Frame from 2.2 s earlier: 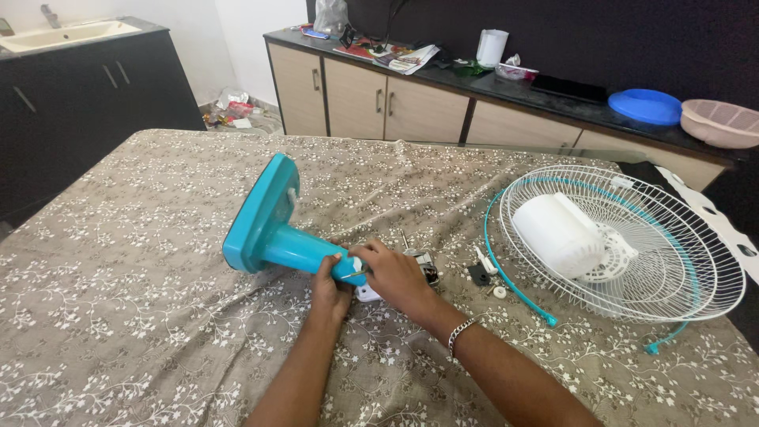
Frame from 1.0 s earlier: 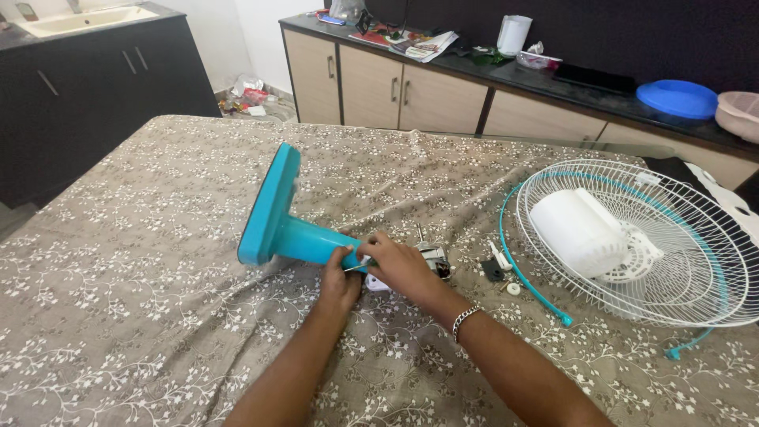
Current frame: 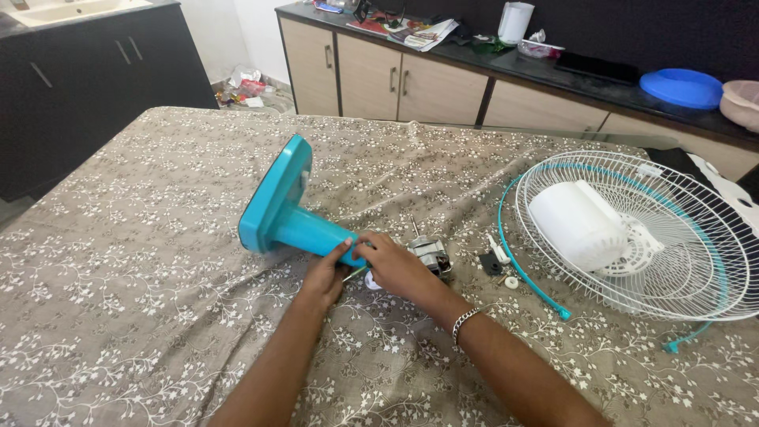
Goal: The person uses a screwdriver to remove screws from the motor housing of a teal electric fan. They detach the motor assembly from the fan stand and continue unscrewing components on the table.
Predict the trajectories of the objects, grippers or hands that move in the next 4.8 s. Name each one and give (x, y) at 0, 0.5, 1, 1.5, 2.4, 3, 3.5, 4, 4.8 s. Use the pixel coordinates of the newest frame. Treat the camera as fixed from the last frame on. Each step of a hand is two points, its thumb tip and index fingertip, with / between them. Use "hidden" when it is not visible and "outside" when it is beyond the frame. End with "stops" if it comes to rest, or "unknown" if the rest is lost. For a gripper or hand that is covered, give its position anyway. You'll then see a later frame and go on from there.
green-handled screwdriver: (362, 270) (366, 267) (381, 240) (388, 239) (382, 240) (383, 244) (379, 247) (383, 230) (386, 230)
white plastic wing bolt: hidden hidden (369, 251) hidden hidden hidden (357, 253) (364, 226) (374, 233)
left hand: (347, 241)/(343, 236) (341, 267)/(322, 273) (367, 263)/(372, 246) (373, 256)/(363, 246) (367, 248)/(365, 247) (365, 272)/(354, 261) (359, 241)/(355, 242) (373, 240)/(366, 227) (338, 230)/(317, 230)
right hand: (375, 268)/(358, 259) (379, 262)/(364, 255) (381, 245)/(379, 234) (388, 246)/(379, 231) (384, 248)/(383, 235) (382, 247)/(381, 237) (382, 251)/(380, 239) (381, 238)/(375, 224) (376, 235)/(375, 226)

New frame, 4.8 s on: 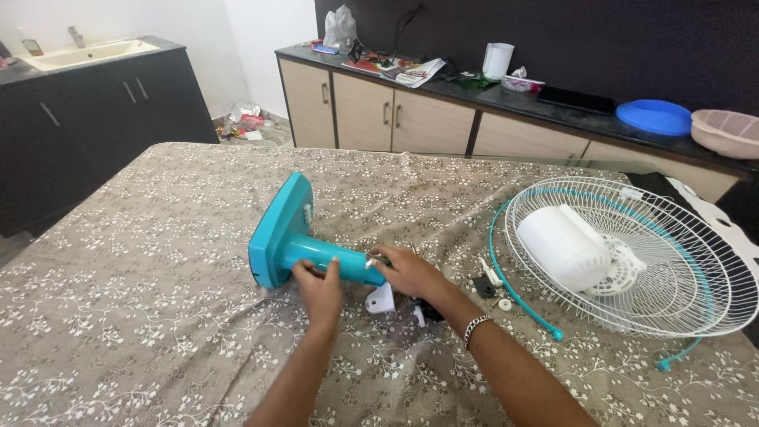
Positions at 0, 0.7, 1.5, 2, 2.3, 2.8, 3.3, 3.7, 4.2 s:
green-handled screwdriver: (382, 259) (388, 260) (391, 261) (381, 276) (387, 270) (388, 267) (392, 270) (423, 252) (515, 300)
white plastic wing bolt: (370, 262) (372, 259) (375, 269) (378, 270) (380, 266) (379, 268) (383, 265) (410, 246) hidden
left hand: (336, 260)/(316, 261) (349, 259)/(352, 258) (353, 268)/(357, 254) (356, 268)/(359, 251) (357, 268)/(360, 253) (354, 269)/(355, 253) (352, 267)/(357, 255) (348, 264)/(349, 259) (351, 262)/(347, 258)
right hand: (372, 264)/(371, 255) (383, 268)/(367, 252) (381, 266)/(379, 243) (377, 285)/(369, 270) (374, 283)/(392, 268) (375, 274)/(390, 262) (381, 279)/(378, 264) (403, 253)/(400, 240) (498, 300)/(502, 297)

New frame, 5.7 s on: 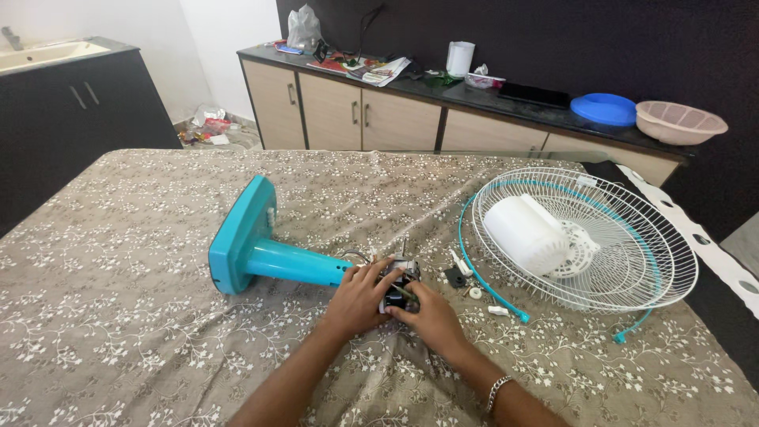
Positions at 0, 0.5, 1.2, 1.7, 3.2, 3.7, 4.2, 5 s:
green-handled screwdriver: (406, 293) (425, 294) (423, 286) (431, 295) (412, 310) (408, 303) (402, 297) (401, 296)
left hand: (391, 316)/(399, 267) (389, 307)/(400, 265) (404, 316)/(401, 262) (389, 301)/(406, 261) stops
right hand: (391, 312)/(405, 297) (407, 298)/(418, 295) (418, 291)/(429, 274) (423, 298)/(426, 288) (403, 312)/(407, 301) (406, 312)/(403, 297) (409, 313)/(401, 303) (406, 314)/(400, 302)

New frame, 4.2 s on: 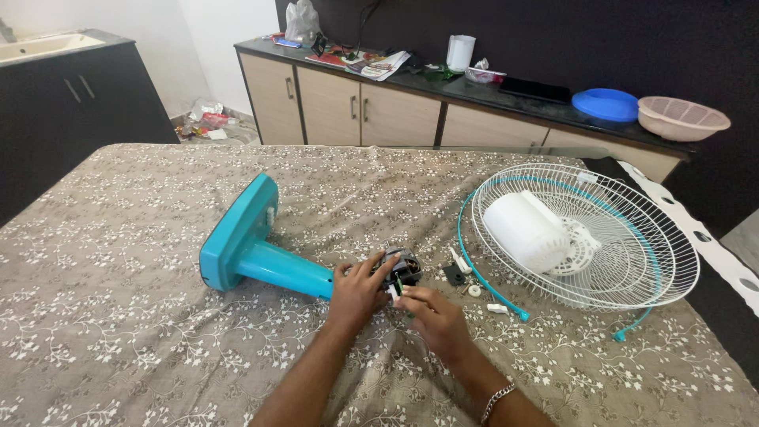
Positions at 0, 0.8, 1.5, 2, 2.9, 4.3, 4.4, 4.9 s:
green-handled screwdriver: (402, 295) (401, 294) (409, 289) (408, 288) (409, 254) (395, 295) stops
left hand: (384, 298)/(395, 255) (385, 298)/(394, 255) (384, 298)/(394, 255) (384, 297)/(393, 255) (376, 287)/(379, 249) stops
right hand: (409, 311)/(401, 301) (406, 312)/(400, 301) (403, 304)/(398, 292) (407, 304)/(415, 285) (409, 259)/(409, 248) (388, 296)/(394, 288) stops

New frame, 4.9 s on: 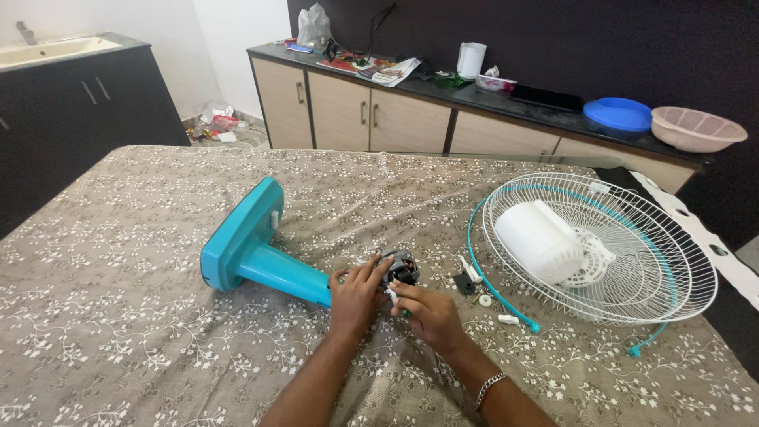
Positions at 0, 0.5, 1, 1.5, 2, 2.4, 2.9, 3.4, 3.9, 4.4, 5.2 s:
green-handled screwdriver: (402, 305) (401, 306) (409, 298) (396, 287) (397, 289) (403, 293) (398, 293) (396, 286) (397, 288) (393, 288) (418, 317)
right hand: (392, 307)/(400, 299) (392, 308)/(399, 299) (398, 301)/(408, 291) (399, 300)/(398, 294) (397, 301)/(399, 293) (406, 302)/(395, 295) (398, 307)/(391, 301) (402, 305)/(391, 297) (402, 301)/(391, 290) (395, 304)/(383, 293) (418, 310)/(413, 315)

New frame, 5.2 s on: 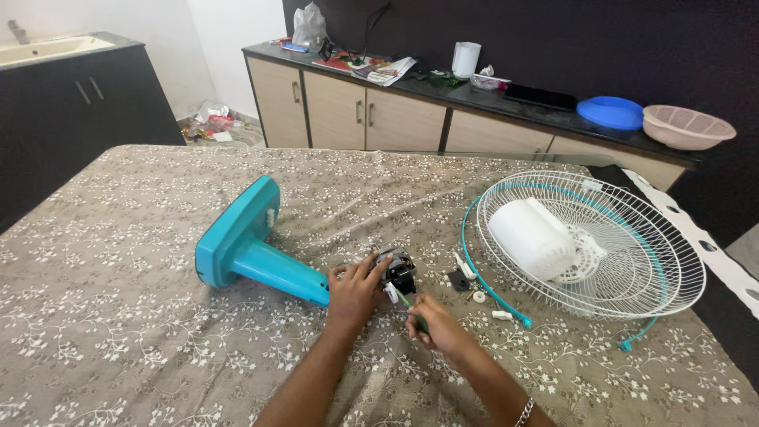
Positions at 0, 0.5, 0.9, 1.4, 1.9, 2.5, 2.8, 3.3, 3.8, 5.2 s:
green-handled screwdriver: (414, 313) (410, 310) (411, 307) (408, 302) (406, 295) (412, 314) (411, 311) (407, 316) (407, 316) (410, 305)
left hand: (382, 293)/(388, 255) (381, 297)/(394, 260) (383, 297)/(395, 260) (381, 295)/(395, 258) (388, 297)/(395, 258) (380, 300)/(397, 263) (393, 312)/(395, 264) (397, 311)/(397, 266) stops

